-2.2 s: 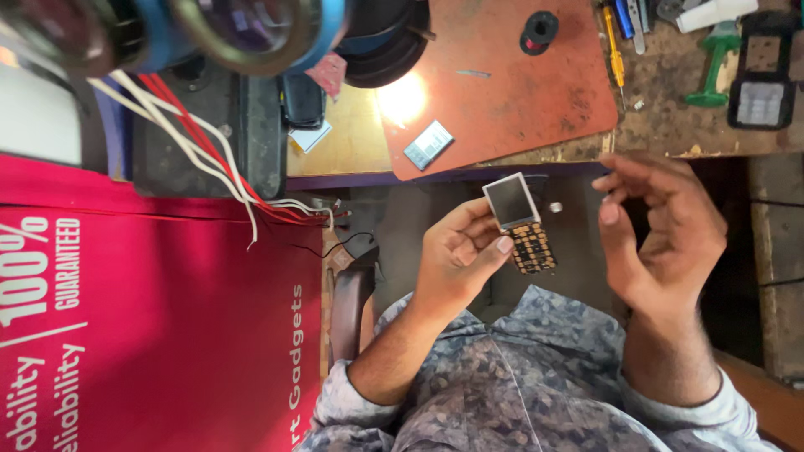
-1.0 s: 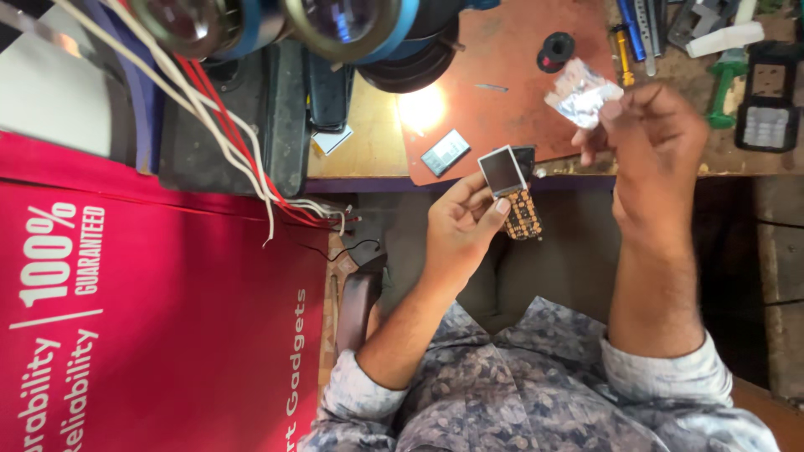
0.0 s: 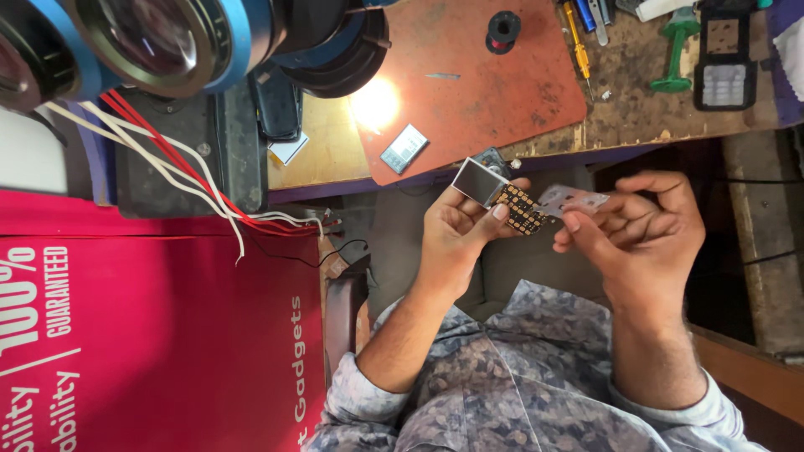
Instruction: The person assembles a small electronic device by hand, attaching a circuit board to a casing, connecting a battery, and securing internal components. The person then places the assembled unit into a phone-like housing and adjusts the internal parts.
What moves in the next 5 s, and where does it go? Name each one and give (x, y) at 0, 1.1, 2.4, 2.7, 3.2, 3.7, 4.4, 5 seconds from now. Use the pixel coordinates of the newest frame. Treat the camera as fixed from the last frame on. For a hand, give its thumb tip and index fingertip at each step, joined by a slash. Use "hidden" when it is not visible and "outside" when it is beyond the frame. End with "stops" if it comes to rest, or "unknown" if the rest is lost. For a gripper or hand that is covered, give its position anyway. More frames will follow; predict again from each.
phone circuit board with screen: (500, 196) (503, 223) (521, 241) (522, 244) (526, 247) (525, 245) (524, 246) (512, 243)
translucent keypad dome sheet: (572, 202) (580, 259) (545, 252) (544, 254) (549, 260) (550, 258) (556, 255) (540, 254)
left hand: (503, 209)/(502, 179) (503, 246)/(506, 206) (521, 267)/(522, 218) (525, 272)/(523, 221) (530, 273)/(529, 223) (530, 271)/(528, 227) (528, 266)/(528, 225) (516, 260)/(513, 223)
right hand: (579, 215)/(620, 191) (589, 248)/(584, 237) (565, 254)/(566, 263) (566, 256)/(568, 268) (569, 257)/(569, 275) (565, 255)/(567, 270) (557, 256)/(574, 262) (596, 266)/(592, 251)

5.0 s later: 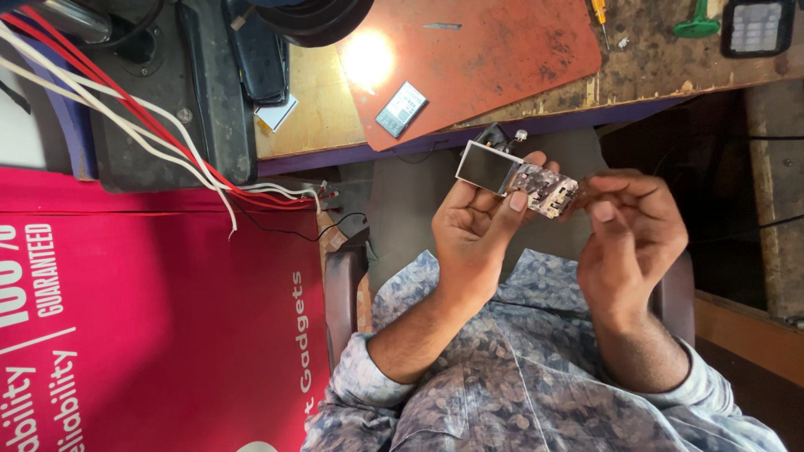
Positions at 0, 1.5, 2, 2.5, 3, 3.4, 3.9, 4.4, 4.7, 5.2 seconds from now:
phone circuit board with screen: (514, 180) (537, 257) (537, 163) (548, 126) (547, 129) (547, 133) (532, 125) (535, 137) (543, 147) (549, 154)
translucent keypad dome sheet: (544, 190) (554, 227) (542, 131) (548, 106) (544, 110) (542, 118) (533, 125) (577, 104) (592, 115) (607, 121)
left hand: (518, 197)/(515, 159) (523, 248)/(551, 196) (534, 156)/(551, 119) (540, 129)/(553, 108) (541, 130)/(550, 79) (547, 141)/(555, 79) (540, 135)/(547, 97) (548, 151)/(545, 92) (553, 165)/(551, 95) (557, 177)/(559, 102)
right hand: (603, 199)/(598, 186) (555, 247)/(575, 193) (552, 135)/(569, 99) (574, 101)/(589, 70) (567, 115)/(587, 94) (568, 127)/(583, 106) (553, 129)/(574, 107) (600, 115)/(628, 104) (633, 108)/(650, 116) (638, 112)/(668, 111)

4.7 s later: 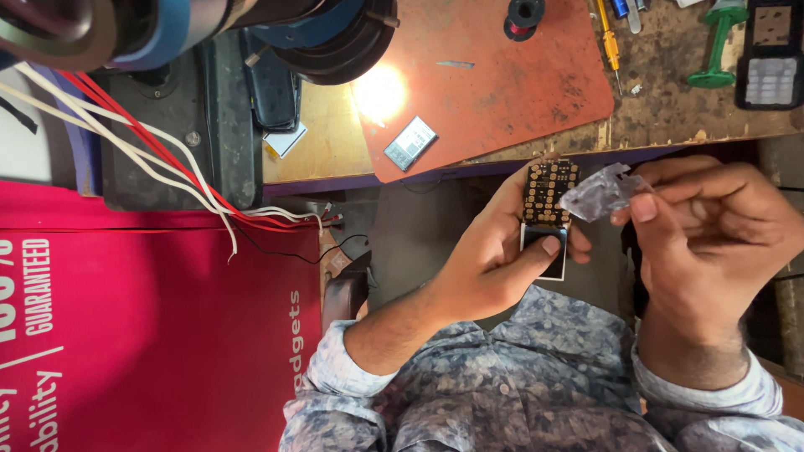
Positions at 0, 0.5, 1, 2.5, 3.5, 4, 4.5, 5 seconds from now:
phone circuit board with screen: (548, 220) (553, 232) (550, 233) (561, 248) (564, 247) (561, 250) (558, 253) (555, 251)
translucent keypad dome sheet: (601, 193) (616, 200) (577, 220) (564, 232) (563, 231) (558, 236) (555, 241) (552, 243)
left hand: (557, 240)/(559, 167) (560, 258)/(566, 179) (559, 255)/(557, 176) (556, 252)/(567, 201) (557, 252)/(570, 206) (553, 252)/(564, 212) (550, 256)/(562, 217) (552, 254)/(559, 208)
right hand: (644, 192)/(661, 201) (649, 195)/(681, 199) (614, 233)/(614, 228) (590, 222)/(602, 213) (589, 228)/(606, 218) (578, 237)/(606, 220) (569, 244)/(597, 235) (576, 241)/(591, 236)

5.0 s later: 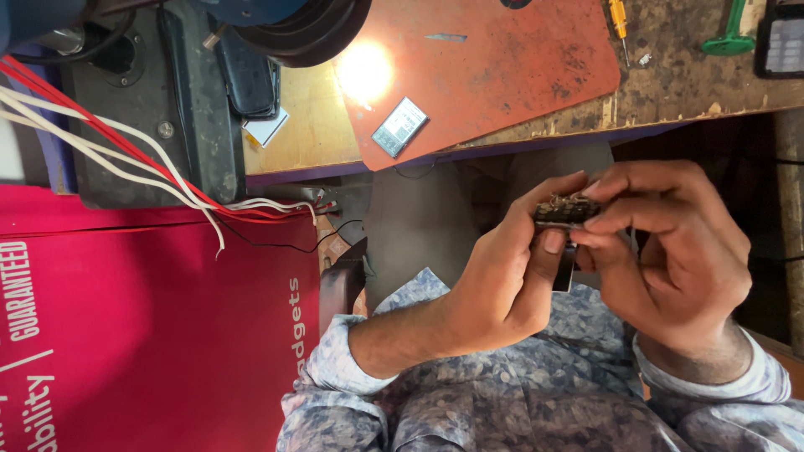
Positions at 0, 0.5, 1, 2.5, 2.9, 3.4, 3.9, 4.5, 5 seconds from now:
phone circuit board with screen: (565, 232) (569, 233) (569, 233) (547, 243) (547, 246) (545, 244) (547, 247) (544, 251) (546, 238)
translucent keypad dome sheet: (563, 223) (564, 223) (563, 224) (547, 238) (547, 242) (545, 240) (545, 247) (543, 251) (548, 228)
left hand: (562, 235)/(569, 185) (565, 241)/(576, 192) (563, 244)/(574, 198) (533, 240)/(560, 218) (529, 243)/(560, 219) (531, 243)/(560, 218) (544, 250)/(565, 226) (537, 248)/(553, 229) (541, 234)/(555, 233)
right hand: (588, 220)/(606, 215) (589, 219)/(610, 205) (585, 217)/(608, 203) (552, 253)/(575, 237) (552, 260)/(572, 245) (557, 256)/(575, 241) (563, 258)/(581, 246) (556, 270)/(595, 256) (562, 241)/(572, 204)

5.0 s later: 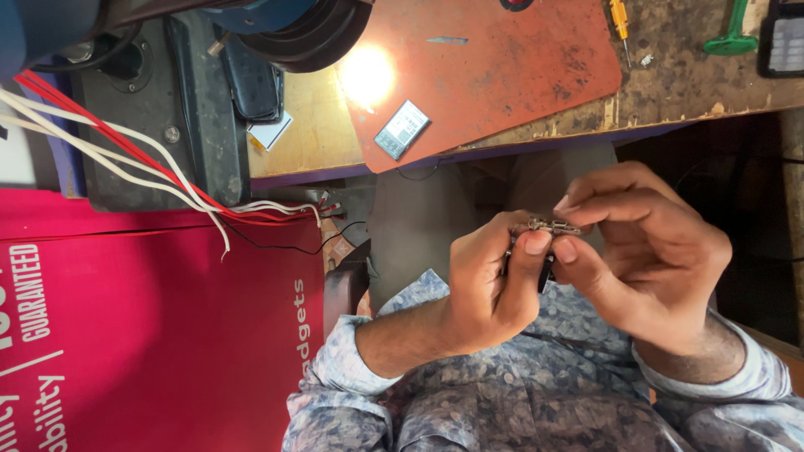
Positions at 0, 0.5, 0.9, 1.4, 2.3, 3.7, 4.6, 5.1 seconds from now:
phone circuit board with screen: (546, 240) (553, 237) (556, 249) (559, 243) (573, 243) (559, 205) (569, 181) (592, 144)
translucent keypad dome sheet: (549, 230) (553, 226) (565, 225) (566, 218) (583, 222) (580, 193) (596, 167) (626, 124)
left hand: (542, 236)/(555, 235) (549, 235)/(556, 246) (541, 227)/(572, 242) (552, 222)/(579, 234) (564, 230)/(578, 242) (553, 203)/(544, 206) (512, 170)/(528, 138) (558, 196)/(556, 139)
right hand: (563, 243)/(572, 206) (576, 235)/(582, 228) (600, 225)/(594, 194) (596, 187)/(587, 195) (636, 210)/(564, 168) (591, 199)/(592, 179) (615, 169)/(612, 160) (640, 119)/(656, 74)

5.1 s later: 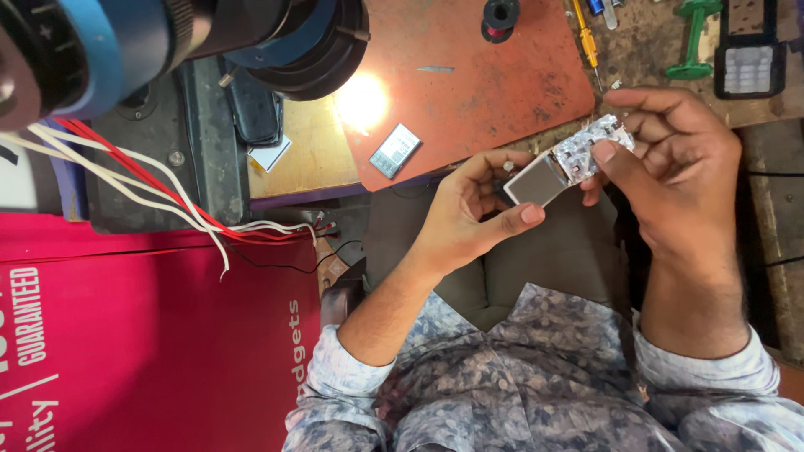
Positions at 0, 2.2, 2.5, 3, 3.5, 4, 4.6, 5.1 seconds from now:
phone circuit board with screen: (563, 166) (474, 139) (474, 139) (479, 152) (495, 302) (492, 377) (498, 398) (488, 407)
translucent keypad dome sheet: (592, 147) (496, 140) (496, 140) (499, 153) (516, 315) (497, 400) (496, 415) hidden
dark gray phone housing: hidden (501, 56) (442, 219) (442, 262) (484, 294) (495, 367) (501, 384) (491, 382)
left hand: (534, 214)/(530, 162) (429, 176)/(435, 124) (375, 209)/(422, 176) (378, 250)/(423, 212) (425, 275)/(484, 246) (458, 328)/(503, 313) (475, 343)/(513, 332) (456, 345)/(498, 324)
right hand: (601, 143)/(612, 104) (472, 136)/(494, 65) (470, 195)/(468, 156) (471, 173)/(464, 133) (481, 311)/(493, 271) (482, 401)/(493, 342) (509, 405)/(512, 365) (527, 431)/(510, 425)

